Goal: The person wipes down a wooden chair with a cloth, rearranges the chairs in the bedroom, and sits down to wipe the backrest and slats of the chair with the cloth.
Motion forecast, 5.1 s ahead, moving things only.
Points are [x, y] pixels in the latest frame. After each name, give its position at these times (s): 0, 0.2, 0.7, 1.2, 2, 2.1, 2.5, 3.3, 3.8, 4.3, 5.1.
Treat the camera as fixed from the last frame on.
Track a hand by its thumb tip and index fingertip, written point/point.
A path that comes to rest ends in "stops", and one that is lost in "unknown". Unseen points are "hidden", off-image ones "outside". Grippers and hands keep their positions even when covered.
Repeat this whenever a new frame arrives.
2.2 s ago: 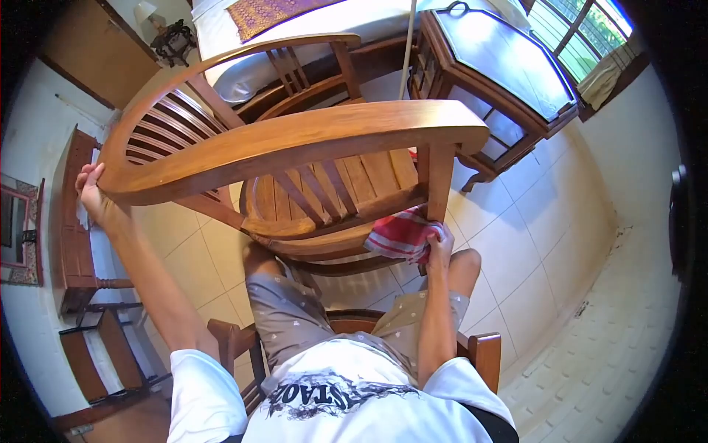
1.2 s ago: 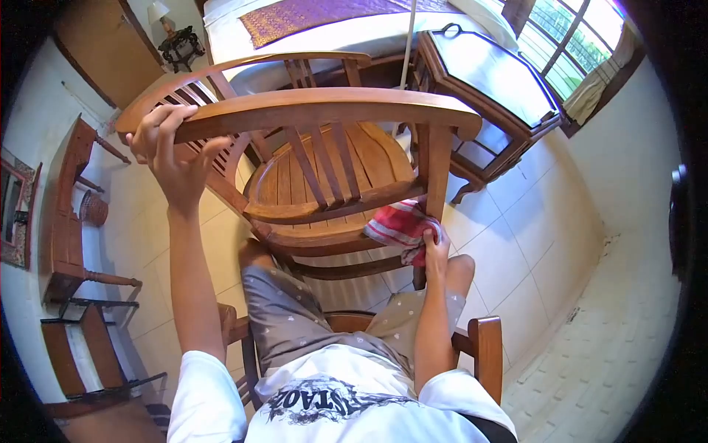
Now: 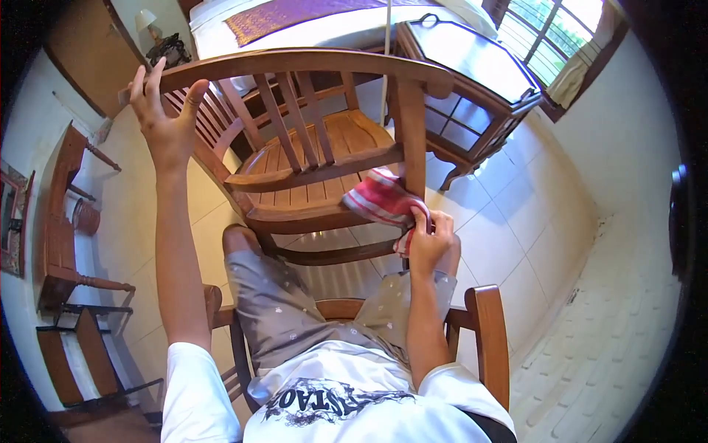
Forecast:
wooden slatted armchair: [297, 138] [296, 140] [296, 139] [299, 130] stops
red and grey striped cloth: [385, 204] [393, 224] [420, 235] [401, 220] [364, 190] [362, 193] [341, 219] [346, 222] [335, 221] [381, 184] [412, 172]
left hand: [208, 84]/[165, 64] [201, 82]/[151, 72] [205, 83]/[178, 70] [209, 81]/[185, 70] [323, 201]/[321, 200] [320, 201]/[317, 202] [309, 187]/[309, 184] [318, 212]/[314, 197] [319, 191]/[319, 191] [380, 239]/[389, 201] [197, 77]/[190, 52]
right hand: [413, 212]/[424, 214] [409, 231]/[412, 239] [451, 242]/[450, 242] [436, 211]/[420, 194] [384, 202]/[378, 177] [376, 208]/[376, 179] [368, 218]/[388, 185] [373, 224]/[379, 202] [359, 217]/[364, 203] [381, 218]/[381, 195] [376, 189]/[401, 155]

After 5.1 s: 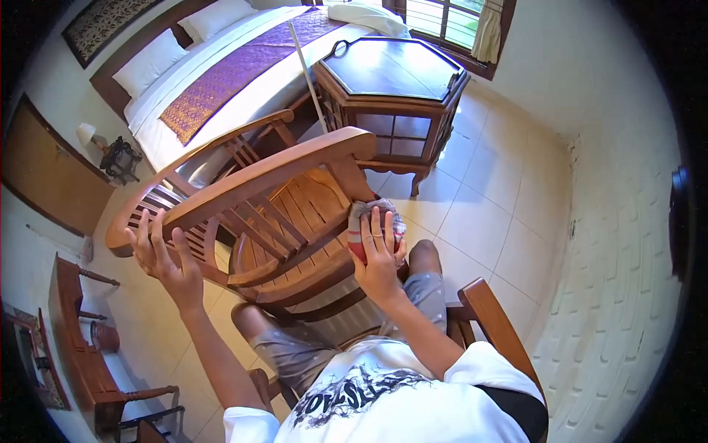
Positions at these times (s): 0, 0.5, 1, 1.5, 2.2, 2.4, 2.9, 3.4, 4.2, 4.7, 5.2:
red and grey striped cloth: [374, 225] [354, 188] [349, 186] [365, 196] [366, 213] [365, 214] [353, 189] [367, 211] [372, 220] [363, 210] [373, 226]
right hand: [351, 249]/[359, 217] [341, 210]/[346, 175] [332, 193]/[344, 162] [348, 206]/[356, 177] [350, 228]/[353, 197] [349, 224]/[352, 192] [337, 204]/[340, 169] [345, 229]/[350, 198] [350, 238]/[357, 207] [343, 230]/[349, 195] [352, 240]/[366, 208]

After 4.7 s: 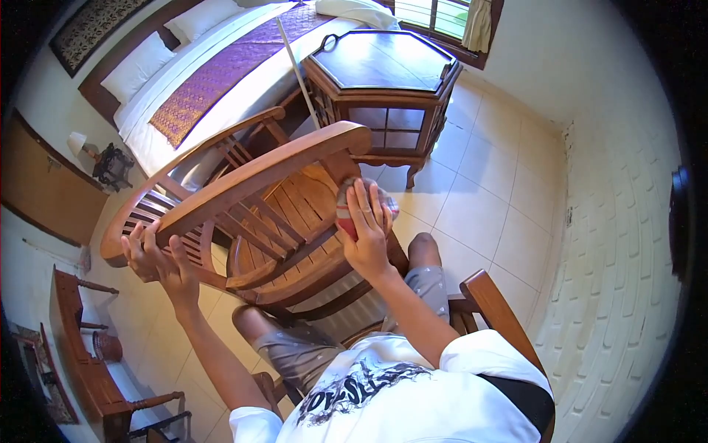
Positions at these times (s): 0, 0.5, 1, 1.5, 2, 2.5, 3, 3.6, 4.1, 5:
wooden slatted armchair: [260, 225] [259, 226] [261, 226] [261, 227] [258, 231] [255, 236] [254, 236] [253, 238] [251, 239] [247, 246]
red and grey striped cloth: [361, 207] [371, 223] [375, 244] [374, 258] [380, 250] [385, 249] [380, 224] [379, 247] [371, 245] [355, 241]
right hand: [341, 228]/[346, 193] [350, 238]/[364, 205] [351, 253]/[369, 225] [350, 269]/[367, 243] [361, 262]/[376, 235] [369, 258]/[386, 234] [361, 230]/[377, 202] [359, 257]/[366, 230] unknown

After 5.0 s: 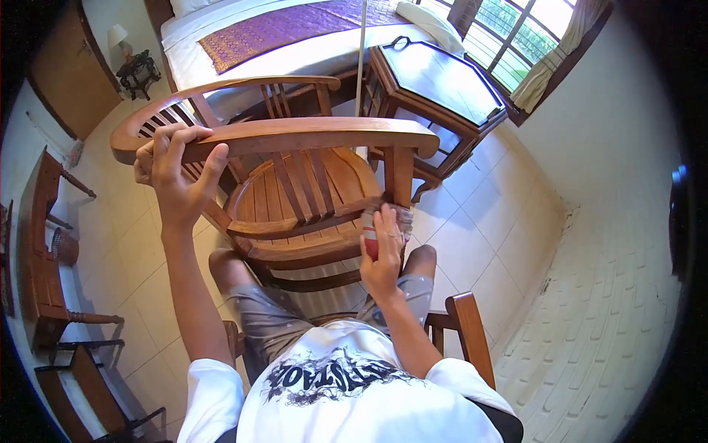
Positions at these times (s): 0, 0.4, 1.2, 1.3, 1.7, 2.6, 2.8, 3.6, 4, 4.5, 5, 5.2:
wooden slatted armchair: [298, 189] [296, 192] [291, 193] [291, 194] [289, 195] [284, 195] [284, 196] [287, 194] stops
red and grey striped cloth: [383, 227] [360, 204] [343, 215] [344, 216] [368, 240] [373, 211] [371, 204] [346, 226] [342, 213] [360, 220] [345, 221] [357, 223]
right hand: [361, 242]/[374, 214] [350, 221]/[358, 193] [340, 230]/[340, 204] [341, 231]/[340, 204] [365, 255]/[362, 229] [371, 222]/[368, 208] [367, 213]/[365, 197] [347, 234]/[351, 208] [343, 222]/[345, 195] [353, 222]/[356, 198] [339, 218]/[350, 206] [350, 209]/[358, 199]

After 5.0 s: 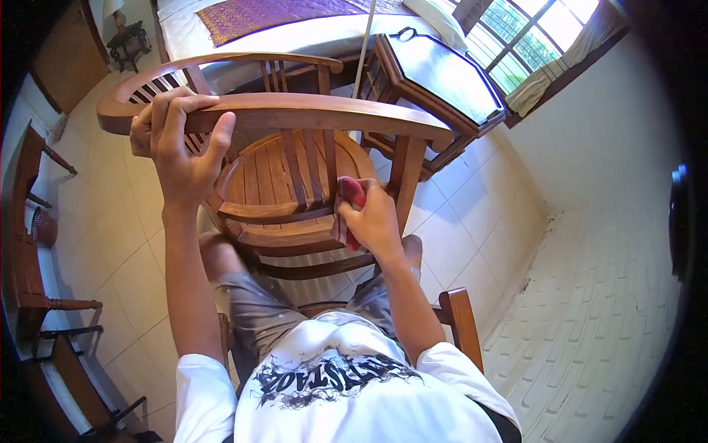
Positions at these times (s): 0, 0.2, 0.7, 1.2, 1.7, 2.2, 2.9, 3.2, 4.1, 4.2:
red and grey striped cloth: [350, 208] [362, 211] [351, 217] [339, 212] [387, 202] [363, 211] [354, 210] [352, 208] [340, 161] [339, 156]
right hand: [344, 206]/[355, 193] [357, 197]/[364, 186] [352, 204]/[361, 197] [345, 195]/[354, 189] [375, 213]/[381, 194] [354, 221]/[360, 196] [350, 220]/[358, 194] [339, 213]/[347, 187] [330, 171]/[335, 151] [329, 161]/[336, 141]

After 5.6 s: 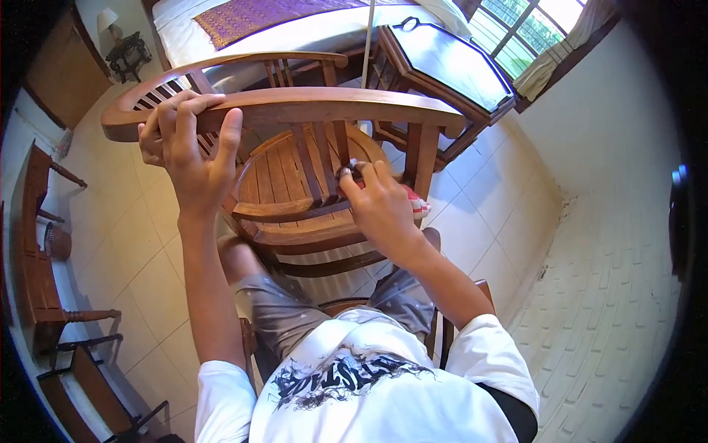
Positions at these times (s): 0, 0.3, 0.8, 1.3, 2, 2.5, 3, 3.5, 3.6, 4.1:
red and grey striped cloth: [382, 190] [398, 212] [356, 183] [332, 154] [341, 204] [331, 158] [342, 209] [326, 155] [323, 153] [334, 187]
right hand: [351, 192]/[347, 175] [356, 209]/[346, 192] [347, 186]/[344, 159] [331, 152]/[337, 127] [341, 204]/[342, 186] [331, 155]/[333, 141] [341, 210]/[342, 194] [329, 167]/[326, 143] [324, 161]/[321, 138] [335, 199]/[327, 181]

